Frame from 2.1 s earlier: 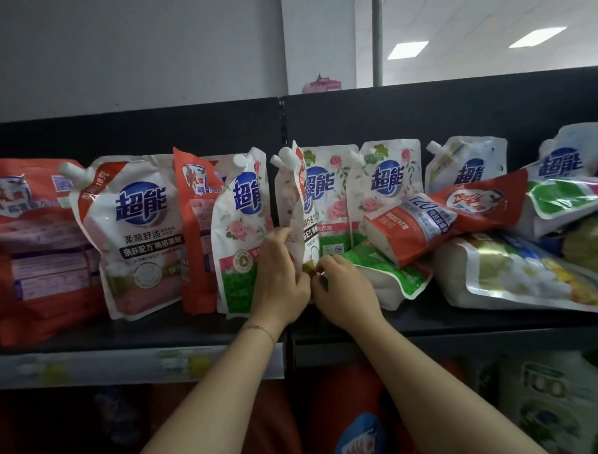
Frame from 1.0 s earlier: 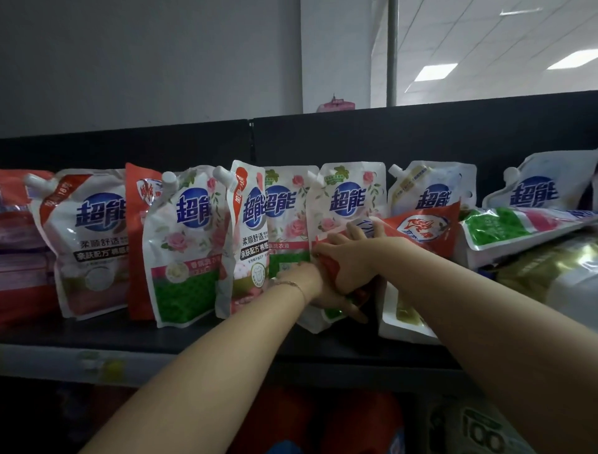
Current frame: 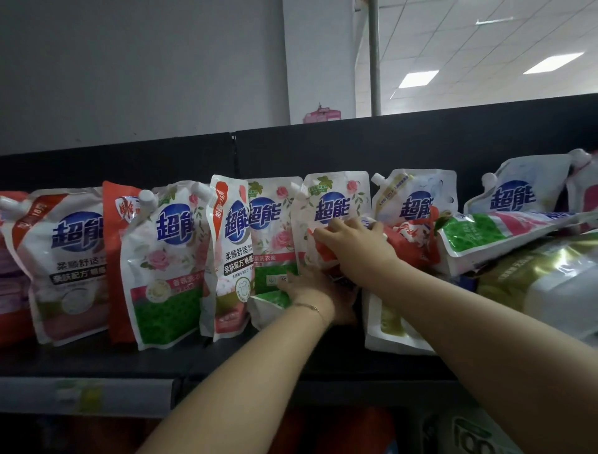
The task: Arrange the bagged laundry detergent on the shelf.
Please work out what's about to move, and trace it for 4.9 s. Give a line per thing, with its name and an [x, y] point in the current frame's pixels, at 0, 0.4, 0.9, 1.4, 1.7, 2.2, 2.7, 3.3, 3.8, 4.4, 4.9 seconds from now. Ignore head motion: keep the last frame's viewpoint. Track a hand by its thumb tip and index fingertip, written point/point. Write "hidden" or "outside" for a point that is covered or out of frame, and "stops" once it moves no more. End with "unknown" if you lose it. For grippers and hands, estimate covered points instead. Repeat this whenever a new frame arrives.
green and pink floral detergent pouch: [285, 301] [299, 283] [277, 265] [266, 260] [279, 282] [264, 281] [264, 275] stops
red detergent pouch: [392, 243] [399, 241] [362, 209] [388, 248] [380, 260] [374, 261] [367, 264] [344, 246] [308, 245] [325, 252] [331, 252]
left hand: [352, 305]/[321, 268] [313, 273]/[304, 273] [264, 252]/[275, 261] [249, 253]/[241, 259] [270, 271]/[266, 265] [272, 305]/[225, 267] [347, 315]/[334, 279] [336, 306]/[316, 290] [292, 318]/[283, 297] [335, 282]/[324, 293] [492, 232]/[451, 209]
right hand: [343, 254]/[316, 228] [349, 240]/[324, 206] [341, 228]/[351, 188] [342, 264]/[313, 230] [314, 314]/[299, 292] [272, 300]/[269, 274] [379, 251]/[385, 239] [332, 273]/[327, 216] [287, 314]/[267, 262] [361, 257]/[359, 261] [517, 232]/[522, 238]

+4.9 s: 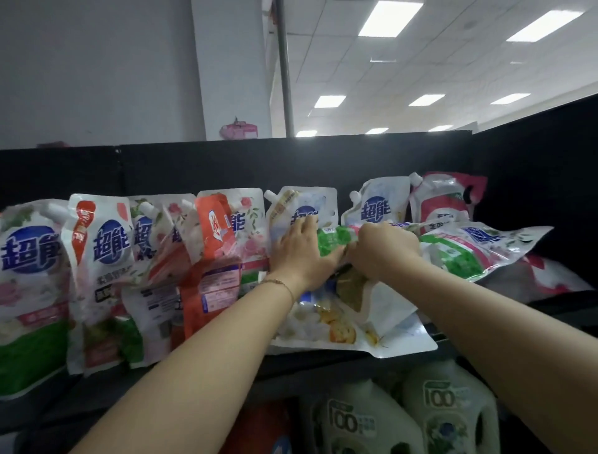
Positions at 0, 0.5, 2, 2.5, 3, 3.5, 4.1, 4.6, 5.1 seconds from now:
red detergent pouch: [213, 267] [213, 267] [189, 260] [178, 273] [183, 270] stops
green and pink floral detergent pouch: [350, 237] [347, 231] [226, 267] [216, 265] [219, 255] [228, 261] stops
white and gold detergent pouch: [336, 326] [336, 326] [336, 326] [336, 326] [336, 326] [327, 326] [328, 317] [335, 310] [324, 316]
white and gold detergent pouch: [374, 298] [374, 298] [374, 298] [374, 298] [374, 298] [374, 298] [374, 298] [397, 257] [390, 262]
left hand: [343, 241]/[319, 223] [325, 247]/[314, 236] [193, 348]/[197, 284] [198, 334]/[178, 333] [245, 316]/[234, 318] [338, 335]/[308, 295] [339, 346]/[318, 290] [337, 322]/[315, 306] [349, 342]/[320, 286]
right hand: [359, 240]/[363, 244] [334, 230]/[356, 244] [233, 301]/[232, 274] [231, 305]/[225, 269] [256, 285]/[268, 294] [304, 293]/[299, 285] [317, 284]/[306, 274] [336, 278]/[330, 270] [320, 276]/[324, 253]

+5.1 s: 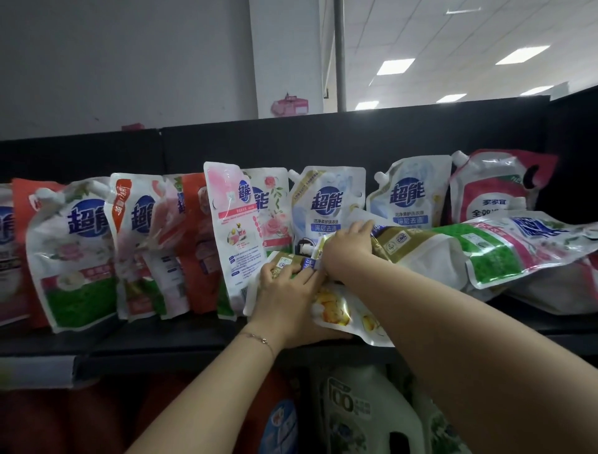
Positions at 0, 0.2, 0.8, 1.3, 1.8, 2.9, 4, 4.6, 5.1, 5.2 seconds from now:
white and gold detergent pouch: [322, 300] [320, 304] [327, 294] [321, 261] [318, 233] [288, 244] [284, 247] [291, 254] stops
white and gold detergent pouch: [402, 251] [401, 254] [390, 240] [379, 207] [372, 189] [348, 248] [342, 241] [347, 238] stops
green and pink floral detergent pouch: [514, 245] [514, 245] [514, 245] [514, 245] [514, 245] [514, 245] [514, 245] [499, 241] [485, 239] [482, 236]
left hand: [345, 327]/[326, 270] [343, 324]/[326, 273] [348, 294]/[320, 276] [332, 234]/[317, 257] [294, 213]/[296, 235] [330, 279]/[269, 256] [299, 284]/[282, 279] [472, 300]/[459, 283] [522, 261]/[500, 234] [520, 257]/[499, 231]
right hand: [330, 260]/[339, 236] [332, 251]/[337, 241] [343, 236]/[335, 215] [376, 184]/[367, 163] [378, 168]/[370, 151] [328, 297]/[408, 250] [329, 297]/[368, 253] [467, 272]/[473, 281] [539, 243]/[553, 252] [532, 240]/[544, 245]

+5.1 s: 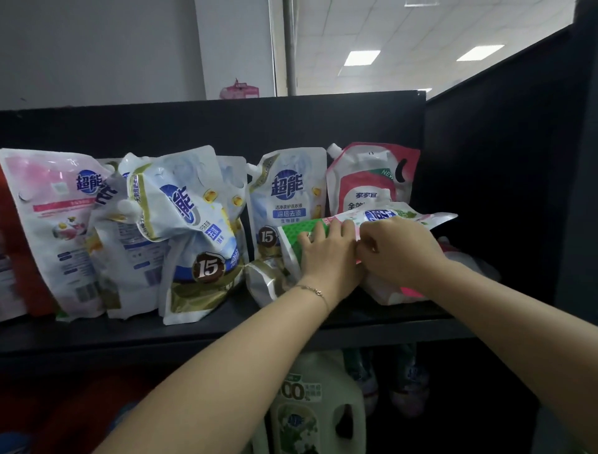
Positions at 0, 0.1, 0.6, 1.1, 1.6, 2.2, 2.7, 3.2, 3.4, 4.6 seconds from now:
green and pink floral detergent pouch: [355, 232] [354, 229] [272, 191] [243, 193] [246, 191] [252, 215] [252, 212] [257, 221] stops
white and gold detergent pouch: [266, 281] [266, 281] [266, 281] [299, 279] [298, 253] [305, 248] [306, 232] stops
magenta and white detergent pouch: [411, 286] [411, 286] [411, 286] [411, 286] [411, 286] [411, 286] [411, 286] [411, 286] [434, 270] [424, 264]
left hand: [358, 255]/[345, 228] [359, 251]/[346, 225] [271, 185]/[270, 202] [236, 191]/[243, 199] [244, 192]/[250, 202] [268, 243]/[255, 228] [307, 266]/[303, 254] [386, 255]/[375, 244] [392, 239]/[370, 235] [415, 265]/[386, 237]
right hand: [360, 237]/[373, 246] [357, 234]/[368, 238] [313, 226]/[323, 229] [340, 281]/[307, 243] [319, 228]/[301, 214] [313, 228]/[299, 227] [306, 238]/[288, 233] [397, 229]/[389, 228] [419, 232]/[425, 242] [424, 234]/[441, 240]

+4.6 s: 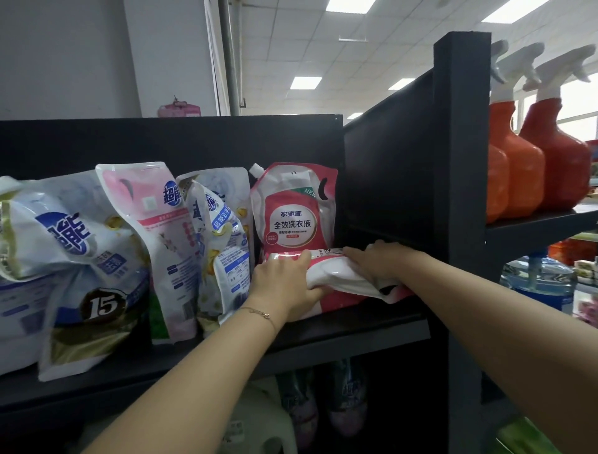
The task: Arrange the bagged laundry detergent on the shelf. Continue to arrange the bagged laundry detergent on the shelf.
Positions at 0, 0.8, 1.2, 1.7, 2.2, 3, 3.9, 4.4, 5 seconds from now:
magenta and white detergent pouch: [341, 279] [303, 261] [290, 233] [275, 235] [279, 249] [261, 234] hidden hidden hidden
left hand: [332, 281]/[306, 255] [319, 298]/[271, 246] [323, 278]/[263, 276] [290, 275]/[257, 272] [327, 289]/[258, 275] [48, 329]/[33, 315] unknown
right hand: [342, 250]/[363, 254] [339, 218]/[336, 208] [298, 189]/[286, 182] [259, 180]/[247, 162] [251, 209]/[253, 193] [30, 299]/[48, 287] unknown

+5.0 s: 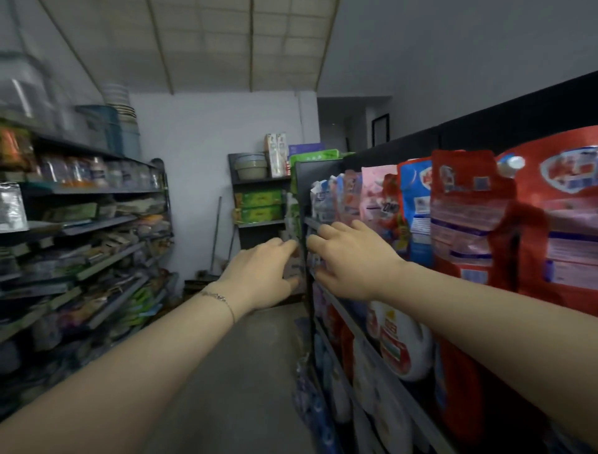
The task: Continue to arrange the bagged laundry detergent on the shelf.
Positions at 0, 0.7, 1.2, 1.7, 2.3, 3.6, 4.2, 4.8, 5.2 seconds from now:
left hand: [304, 274]/[299, 249] [233, 252]/[231, 239] [220, 239]/[221, 228] [243, 224]/[243, 216] [274, 221]/[274, 215] [319, 207]/[314, 203] [317, 205]/[312, 197] [314, 202]/[315, 199] [319, 199]/[322, 202]
right hand: [311, 263]/[305, 240] [237, 244]/[235, 233] [222, 232]/[223, 225] [245, 218]/[245, 212] [281, 213]/[281, 209] [315, 214]/[321, 211] [319, 210]/[322, 207] [307, 210]/[319, 206] [309, 208]/[319, 205]

